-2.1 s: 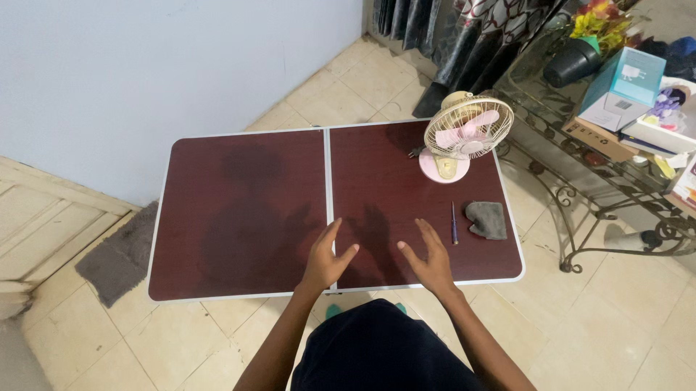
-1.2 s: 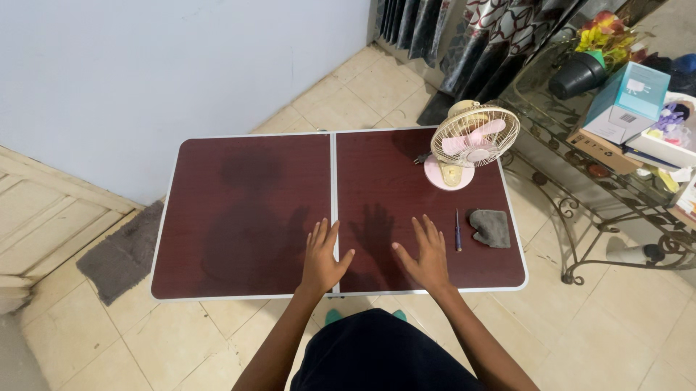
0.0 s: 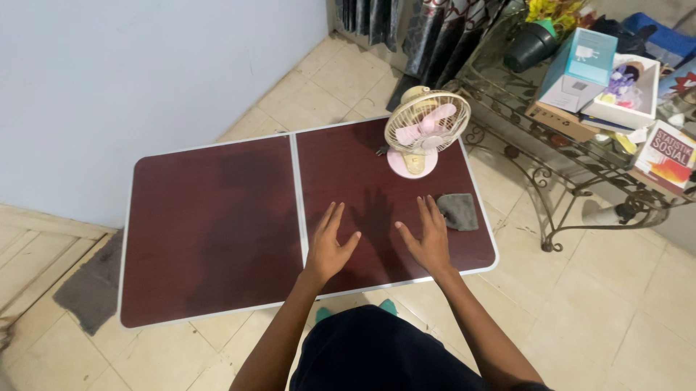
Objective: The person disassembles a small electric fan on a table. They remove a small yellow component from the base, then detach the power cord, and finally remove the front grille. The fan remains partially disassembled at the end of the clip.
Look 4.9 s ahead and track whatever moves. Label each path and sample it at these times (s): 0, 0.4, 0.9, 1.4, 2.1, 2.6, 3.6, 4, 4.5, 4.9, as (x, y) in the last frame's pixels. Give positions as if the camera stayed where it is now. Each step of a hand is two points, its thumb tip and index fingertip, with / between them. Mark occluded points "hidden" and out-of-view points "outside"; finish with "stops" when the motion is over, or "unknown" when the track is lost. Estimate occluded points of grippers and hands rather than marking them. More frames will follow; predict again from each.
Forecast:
small pink and cream electric fan: (422, 130) (422, 130) (422, 130) (426, 140) (415, 144) (397, 143) (335, 155) (328, 156) stops
left hand: (358, 234)/(341, 203) (390, 215)/(373, 183) (418, 173)/(400, 137) (426, 148)/(409, 112) (423, 146)/(392, 106) (398, 146)/(375, 110) (325, 156)/(301, 122) (318, 159)/(293, 125) (317, 163)/(292, 130) (314, 167)/(282, 131)
right hand: (397, 225)/(420, 197) (428, 210)/(450, 184) (448, 173)/(479, 151) (458, 141)/(486, 120) (443, 137)/(472, 110) (423, 139)/(447, 111) (350, 151)/(371, 125) (343, 154)/(368, 127) (342, 159)/(364, 131) (338, 158)/(361, 129)

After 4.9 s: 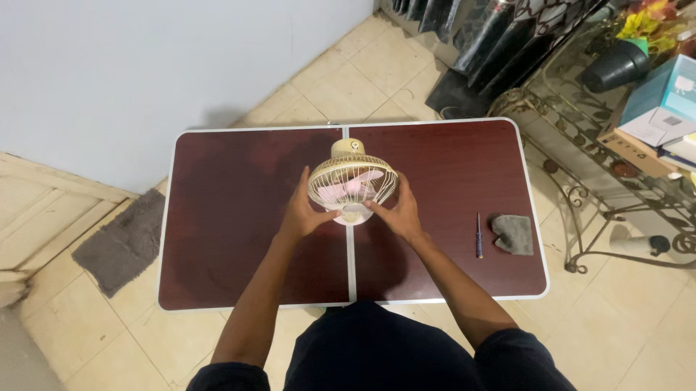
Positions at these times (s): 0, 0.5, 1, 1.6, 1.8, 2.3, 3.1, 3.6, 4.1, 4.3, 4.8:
blue-handled screwdriver: (478, 237) (478, 237) (478, 237) (478, 237) (478, 237) (478, 237) (478, 237) (478, 237) (512, 217) (505, 220) (493, 221)
left hand: (339, 214)/(306, 167) (333, 209)/(308, 169) (333, 210)/(304, 169) (333, 212)/(300, 172) (332, 212)/(298, 173) (333, 210)/(297, 173) (361, 232)/(353, 213) (447, 225)/(452, 213) (470, 225)/(478, 225) (475, 227)/(481, 230) (475, 232)/(474, 233)
right hand: (366, 204)/(398, 169) (362, 205)/(393, 171) (362, 203)/(394, 169) (363, 203)/(402, 169) (364, 203)/(402, 169) (365, 201)/(402, 169) (426, 208)/(442, 193) (485, 239)/(498, 230) (491, 241)/(496, 234) (493, 242)/(495, 233) (485, 243)/(489, 240)

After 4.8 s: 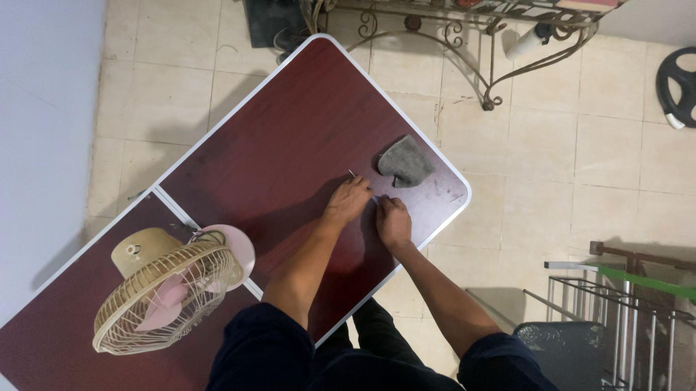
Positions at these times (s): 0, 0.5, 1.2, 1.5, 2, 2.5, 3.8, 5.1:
blue-handled screwdriver: (367, 190) (338, 188) (336, 209) (329, 221) (324, 232) (325, 232) (324, 240) (324, 240)
left hand: (366, 195)/(367, 194) (332, 193)/(336, 191) (328, 214)/(333, 212) (321, 226)/(327, 222) (314, 240)/(320, 235) (313, 241)/(322, 233) (271, 311)/(254, 293) outside
right hand: (380, 206)/(382, 197) (350, 206)/(349, 200) (343, 228)/(344, 221) (336, 242)/(338, 232) (328, 258)/(330, 248) (327, 260)/(329, 245) (342, 267)/(352, 243) (190, 344)/(185, 290)

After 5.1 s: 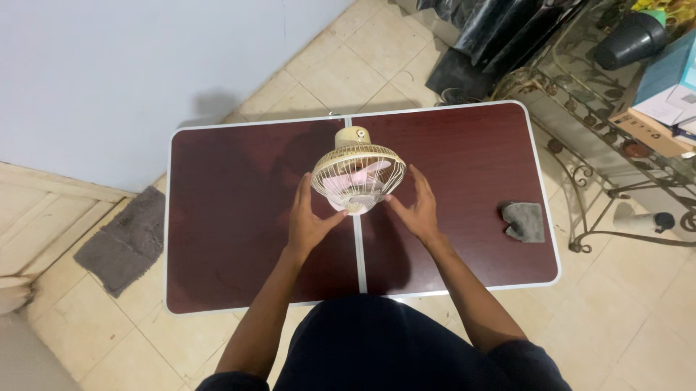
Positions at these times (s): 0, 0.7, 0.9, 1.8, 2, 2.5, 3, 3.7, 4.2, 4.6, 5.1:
left hand: (346, 213)/(305, 173) (348, 202)/(316, 162) (347, 199)/(317, 160) (345, 191)/(321, 155) (344, 190)/(321, 155) (344, 189)/(322, 156) (343, 186)/(319, 149) (343, 193)/(310, 152) (344, 189)/(319, 145) (343, 187)/(322, 144) (344, 193)/(317, 148)
right hand: (387, 197)/(413, 165) (380, 197)/(403, 159) (380, 193)/(401, 157) (380, 184)/(399, 161) (379, 183)/(397, 160) (380, 182)/(399, 159) (380, 181)/(402, 149) (376, 185)/(398, 149) (378, 183)/(398, 147) (379, 181)/(397, 146) (376, 187)/(404, 145)

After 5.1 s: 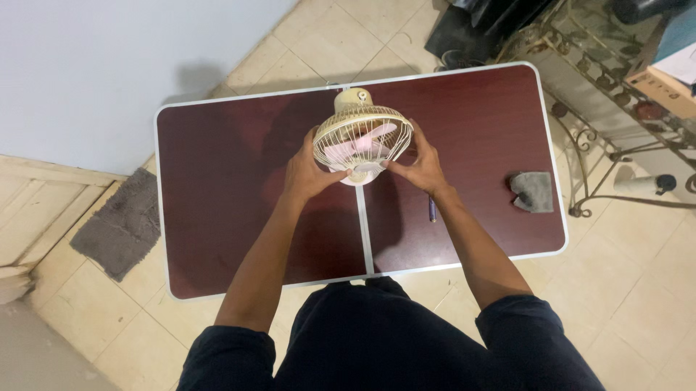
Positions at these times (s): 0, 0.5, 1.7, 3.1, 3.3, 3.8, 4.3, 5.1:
left hand: (349, 173)/(318, 125) (349, 188)/(301, 144) (344, 207)/(335, 189) (342, 195)/(332, 180) (346, 193)/(338, 178) stops
right hand: (383, 165)/(411, 118) (392, 176)/(430, 132) (373, 197)/(379, 175) (362, 184)/(359, 173) (360, 182)/(357, 173) (350, 176)/(349, 169) stops

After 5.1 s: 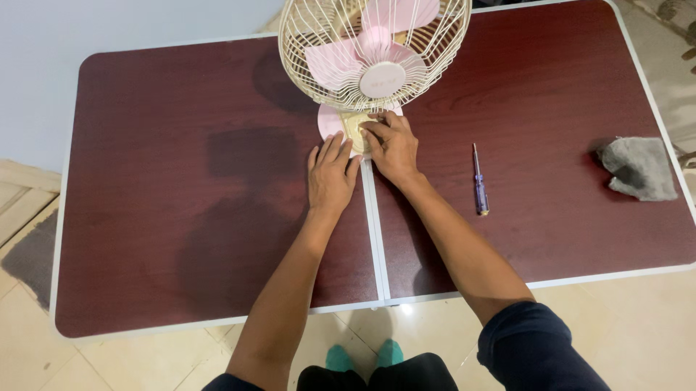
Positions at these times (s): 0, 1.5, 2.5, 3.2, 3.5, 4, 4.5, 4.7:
small yellow switch knob: (362, 129) (360, 129) (360, 133) (370, 151) (385, 163) (440, 203) (478, 254) (465, 270)
left hand: (359, 158)/(349, 141) (356, 134)/(356, 128) (360, 148)/(356, 137) (363, 161)/(363, 148) (378, 171)/(378, 155) (420, 206)/(423, 189) (451, 248)/(450, 226) (436, 260)/(434, 238)
right hand: (365, 133)/(364, 125) (364, 131)/(365, 125) (366, 135)/(366, 128) (376, 158)/(375, 145) (392, 171)/(393, 158) (439, 209)/(437, 185) (470, 248)/(466, 226) (462, 263)/(460, 240)

